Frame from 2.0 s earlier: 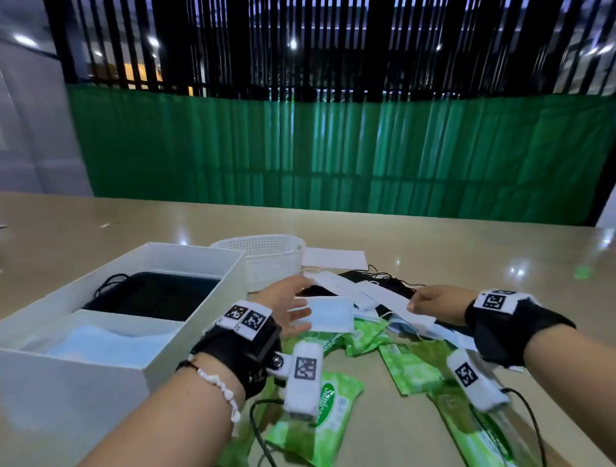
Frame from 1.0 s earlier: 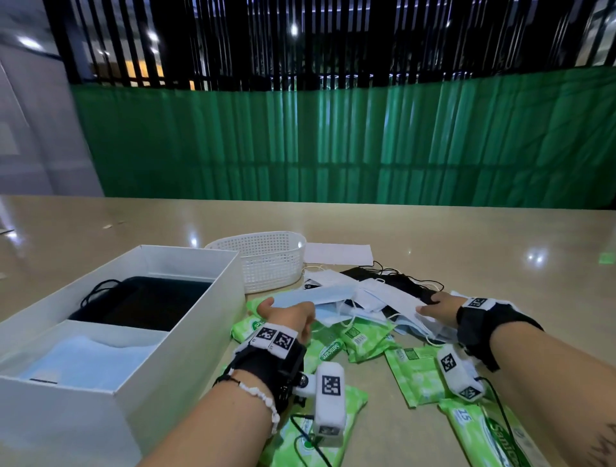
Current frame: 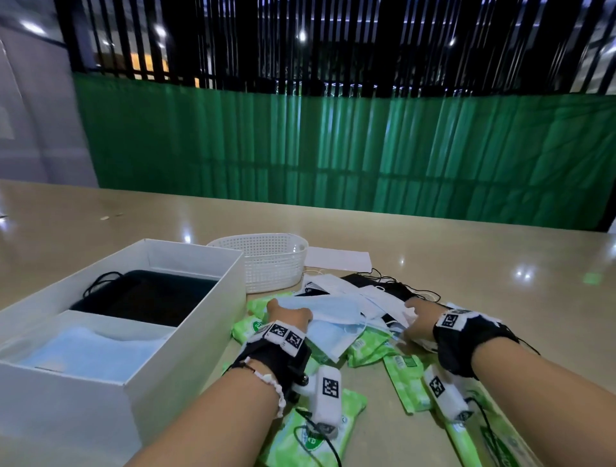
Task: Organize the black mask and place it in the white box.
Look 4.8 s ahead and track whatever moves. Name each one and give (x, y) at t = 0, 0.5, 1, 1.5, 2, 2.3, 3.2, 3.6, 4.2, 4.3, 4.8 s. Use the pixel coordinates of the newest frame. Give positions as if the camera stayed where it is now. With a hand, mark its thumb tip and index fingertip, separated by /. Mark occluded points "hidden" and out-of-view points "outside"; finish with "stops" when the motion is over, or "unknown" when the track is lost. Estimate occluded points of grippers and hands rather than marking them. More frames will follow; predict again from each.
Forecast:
light blue face mask stack: (322, 309) (334, 244) (334, 346) (337, 355) (335, 354) (334, 354) (330, 356) (316, 377) (333, 333) (332, 339) (326, 346)
light blue face mask: (334, 338) (323, 297) (375, 379) (375, 379) (375, 379) (375, 379) (375, 379) (375, 379) (378, 390) (388, 393) (397, 262)
white face mask: (387, 303) (387, 303) (387, 303) (387, 303) (392, 308) (396, 315) (342, 316) (329, 366) (336, 352) (337, 356) (333, 359)
left hand: (305, 313)/(281, 295) (315, 244)/(258, 170) (308, 333)/(248, 302) (310, 343)/(303, 333) (303, 338)/(298, 334) (303, 337)/(298, 333) (276, 304)/(306, 327) (310, 312)/(304, 340) (312, 305)/(310, 301) (303, 310)/(306, 304) (291, 321)/(300, 325)
right hand: (401, 334)/(407, 302) (410, 339)/(418, 329) (407, 329)/(422, 311) (400, 305)/(422, 301) (410, 333)/(423, 311) (412, 342)/(421, 319) (372, 312)/(368, 305) (357, 362)/(359, 358) (371, 353)/(383, 359) (386, 358)/(393, 360) (435, 285)/(441, 284)

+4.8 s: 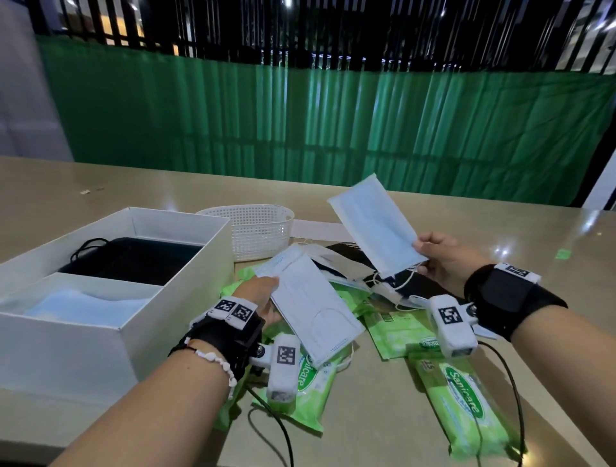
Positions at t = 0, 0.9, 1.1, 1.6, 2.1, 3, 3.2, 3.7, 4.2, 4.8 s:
light blue face mask stack: (310, 303) (313, 318) stops
bunch of light blue face masks: hidden (435, 307) (435, 307) (426, 305) (432, 276) (400, 325) (393, 332) (395, 331) (370, 246) (354, 239)
left hand: (277, 282)/(286, 285) (288, 308)/(288, 297) (288, 307)/(289, 298) stops
right hand: (412, 245)/(416, 243) (401, 287)/(411, 292) (438, 303)/(457, 308) (443, 332)/(448, 302) (438, 266)/(446, 269) (421, 316)/(395, 295) (403, 331)/(379, 315) (400, 330)/(389, 313) (371, 233)/(373, 236) (358, 220)/(351, 213)

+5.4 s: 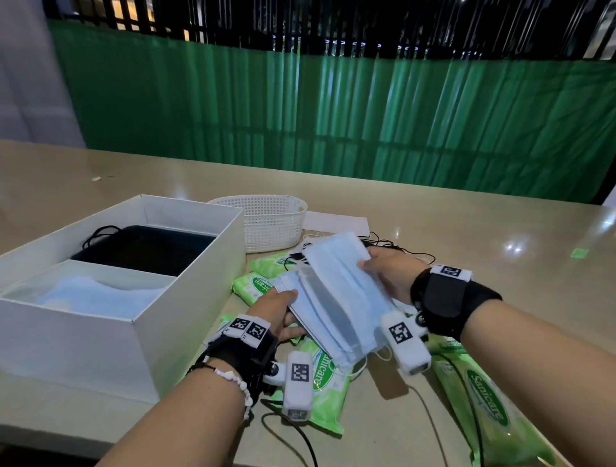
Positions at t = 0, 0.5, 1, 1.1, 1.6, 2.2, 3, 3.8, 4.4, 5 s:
light blue face mask stack: (313, 313) (318, 316) (313, 298) (315, 310) (334, 319) (323, 331) (333, 325) (342, 298) (335, 279) (313, 237)
bunch of light blue face masks: (351, 289) (366, 310) (357, 334) (366, 332) (414, 312) (377, 342) hidden hidden hidden hidden
left hand: (297, 293)/(301, 290) (298, 294)/(301, 290) (314, 300)/(309, 288) (312, 304)/(307, 289) (308, 310)/(305, 293) (305, 316)/(313, 300) (306, 280)/(316, 298) (346, 270)/(343, 246) (344, 303)/(340, 275) (312, 226)/(311, 221)
right hand: (359, 268)/(349, 265) (368, 283)/(366, 280) (354, 304)/(354, 308) (363, 299)/(360, 301) (408, 284)/(406, 293) (375, 317)/(378, 305) (348, 297)/(352, 297) (343, 251)/(346, 250) (339, 290)/(348, 272) (341, 265)/(335, 258)

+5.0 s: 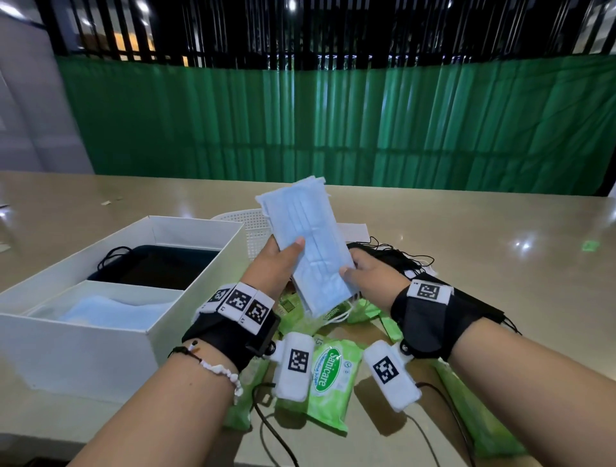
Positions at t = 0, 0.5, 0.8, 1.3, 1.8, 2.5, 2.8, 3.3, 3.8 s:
light blue face mask stack: (310, 246) (251, 214) (104, 234) (129, 281) (146, 306) (136, 302) (138, 305) (151, 308) (160, 306)
left hand: (307, 236)/(307, 232) (203, 199)/(201, 185) (29, 238)/(15, 216) (43, 286)/(48, 253) (56, 295)/(72, 277) (97, 258)/(89, 249) (70, 366)/(78, 332) (96, 378)/(113, 346) (139, 380)/(155, 345)
right hand: (338, 271)/(332, 264) (282, 236)/(279, 237) (209, 251)/(203, 251) (193, 287)/(184, 291) stops

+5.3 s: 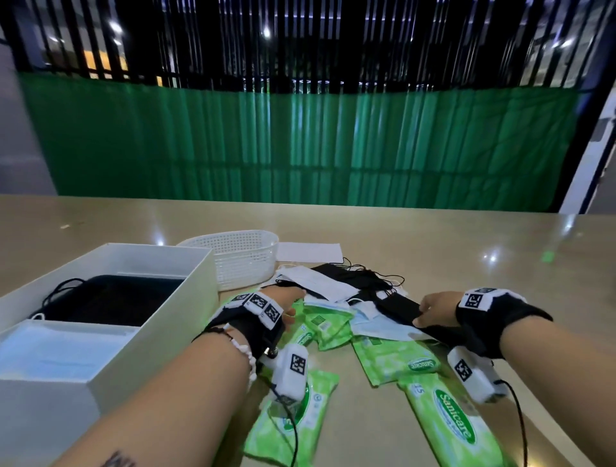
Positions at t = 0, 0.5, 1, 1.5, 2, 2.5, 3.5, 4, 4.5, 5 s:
black face mask stack: (409, 313) (416, 312) (422, 315) (399, 308) (377, 356) (365, 356) (296, 354) (288, 350) (244, 362) (240, 358)
white face mask: (320, 283) (319, 283) (319, 282) (287, 318) (279, 332) (242, 313) (242, 313) (242, 313) (242, 313) (275, 331)
loose pile of black face masks: (351, 279) (353, 283) (354, 288) (330, 318) (318, 320) (327, 325) stops
right hand: (413, 322)/(426, 318) (437, 353)/(438, 337) (441, 358)/(437, 335) (413, 316)/(408, 307) (379, 321)/(395, 338) (380, 347)/(394, 343) (309, 349)/(294, 309) (305, 386)/(294, 365) (334, 329)/(347, 332) (298, 344)/(312, 348)

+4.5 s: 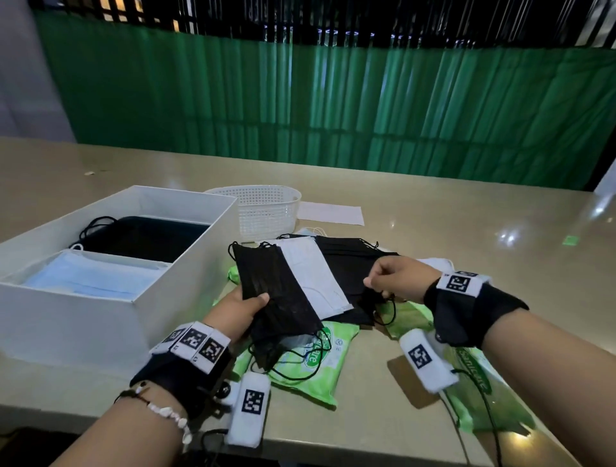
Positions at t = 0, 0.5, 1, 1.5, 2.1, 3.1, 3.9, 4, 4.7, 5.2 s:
black face mask stack: (276, 299) (274, 297) (273, 299) (313, 266) (301, 284) (299, 282) (376, 278) (383, 278) (414, 286) (405, 301)
white face mask: (316, 274) (310, 274) (314, 276) (454, 289) (446, 313) stops
small bunch of black face masks: hidden hidden hidden (392, 267) (385, 265) (419, 242) (389, 219) (397, 222) hidden hidden
left hand: (269, 297)/(269, 289) (266, 299)/(270, 286) (267, 296)/(268, 285) (307, 258)/(307, 266) (295, 280)/(305, 286) (296, 273)/(316, 276) (377, 281)/(376, 260) (384, 283)/(382, 261) (405, 288)/(389, 229) (405, 324)/(402, 294)
right hand: (359, 281)/(373, 284) (321, 294)/(335, 298) (326, 286)/(332, 272) (486, 285)/(482, 283) (376, 278)/(384, 286) (443, 197)/(445, 199) (416, 199)/(379, 222) (414, 222)/(384, 226) (421, 272)/(408, 246) (409, 308)/(404, 274)

